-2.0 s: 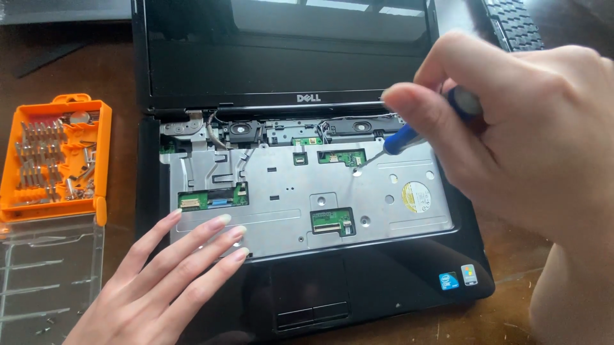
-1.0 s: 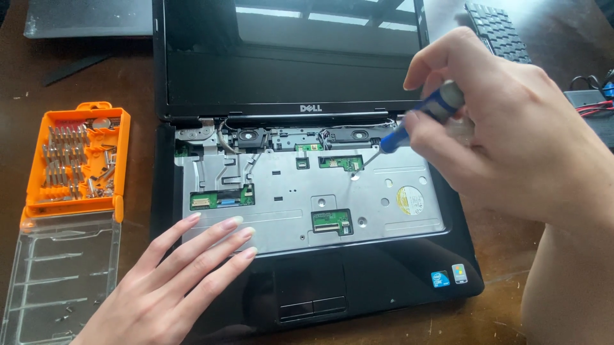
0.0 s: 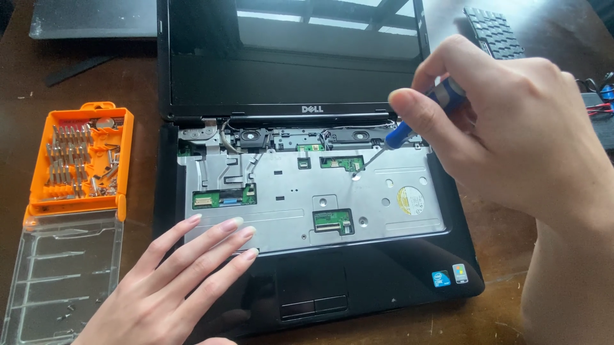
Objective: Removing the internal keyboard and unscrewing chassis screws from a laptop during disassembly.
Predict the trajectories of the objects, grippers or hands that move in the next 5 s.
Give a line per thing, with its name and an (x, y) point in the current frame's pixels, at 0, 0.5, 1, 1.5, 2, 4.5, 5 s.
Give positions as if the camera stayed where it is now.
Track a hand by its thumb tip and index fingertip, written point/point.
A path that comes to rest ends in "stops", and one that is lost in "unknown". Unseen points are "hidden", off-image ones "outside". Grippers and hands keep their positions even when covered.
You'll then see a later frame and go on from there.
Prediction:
blue and grey screwdriver: (402, 132) (403, 141) (403, 140) (403, 144) (406, 141) (391, 220) (379, 226)
left hand: outside/(253, 252) (219, 303)/(254, 253) (253, 340)/(265, 263) (250, 339)/(265, 264) (249, 335)/(264, 261) (269, 318)/(241, 254) (257, 298)/(240, 280)
right hand: (409, 98)/(431, 93) (410, 114)/(435, 101) (421, 123)/(433, 86) (402, 114)/(431, 108) (416, 109)/(437, 88) (408, 168)/(417, 160) (395, 170)/(403, 166)

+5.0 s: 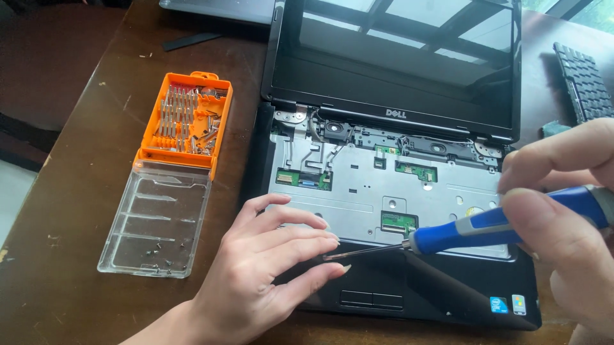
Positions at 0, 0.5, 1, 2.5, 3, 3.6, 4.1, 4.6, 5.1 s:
blue and grey screwdriver: (465, 231) (563, 133) (535, 120) (531, 175) (520, 177) (515, 185) (516, 188) (517, 192) (488, 285)
left hand: (342, 269)/(332, 249) (346, 278)/(338, 268) (349, 284)/(338, 273) (346, 280)/(339, 271) (336, 281)/(340, 271) (337, 276)/(339, 265) (339, 280)/(338, 269) (334, 281)/(339, 272) (347, 271)/(330, 269)
right hand: (497, 180)/(503, 179) (609, 83)/outside (574, 79)/(571, 89) (579, 177)/(580, 185) (556, 189)/(565, 179) (553, 203)/(565, 177) (548, 206)/(544, 192) (559, 203)/(545, 208) (570, 278)/(530, 264)

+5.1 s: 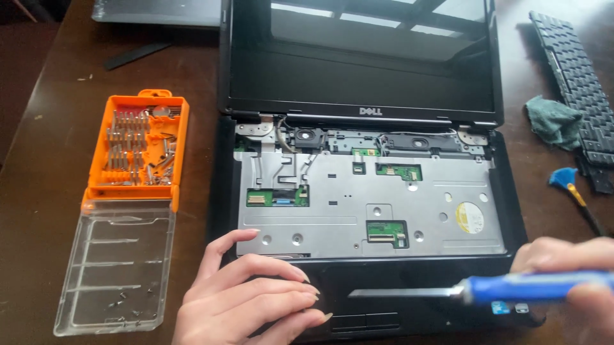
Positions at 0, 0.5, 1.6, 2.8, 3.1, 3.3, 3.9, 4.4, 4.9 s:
blue and grey screwdriver: (489, 289) (456, 309) (503, 302) (245, 250) (244, 260) (208, 303) (353, 254) (404, 216) (404, 230)
left hand: (333, 308)/(313, 308) (329, 313)/(314, 308) (338, 331)/(309, 271) unknown
right hand: (576, 277)/(531, 262) (520, 306)/(485, 277) (562, 289)/(535, 262) (273, 246)/(278, 210) (275, 262)/(276, 215) (252, 337)/(235, 259) (375, 286)/(409, 279) (443, 217)/(443, 181) (452, 225)/(446, 185)

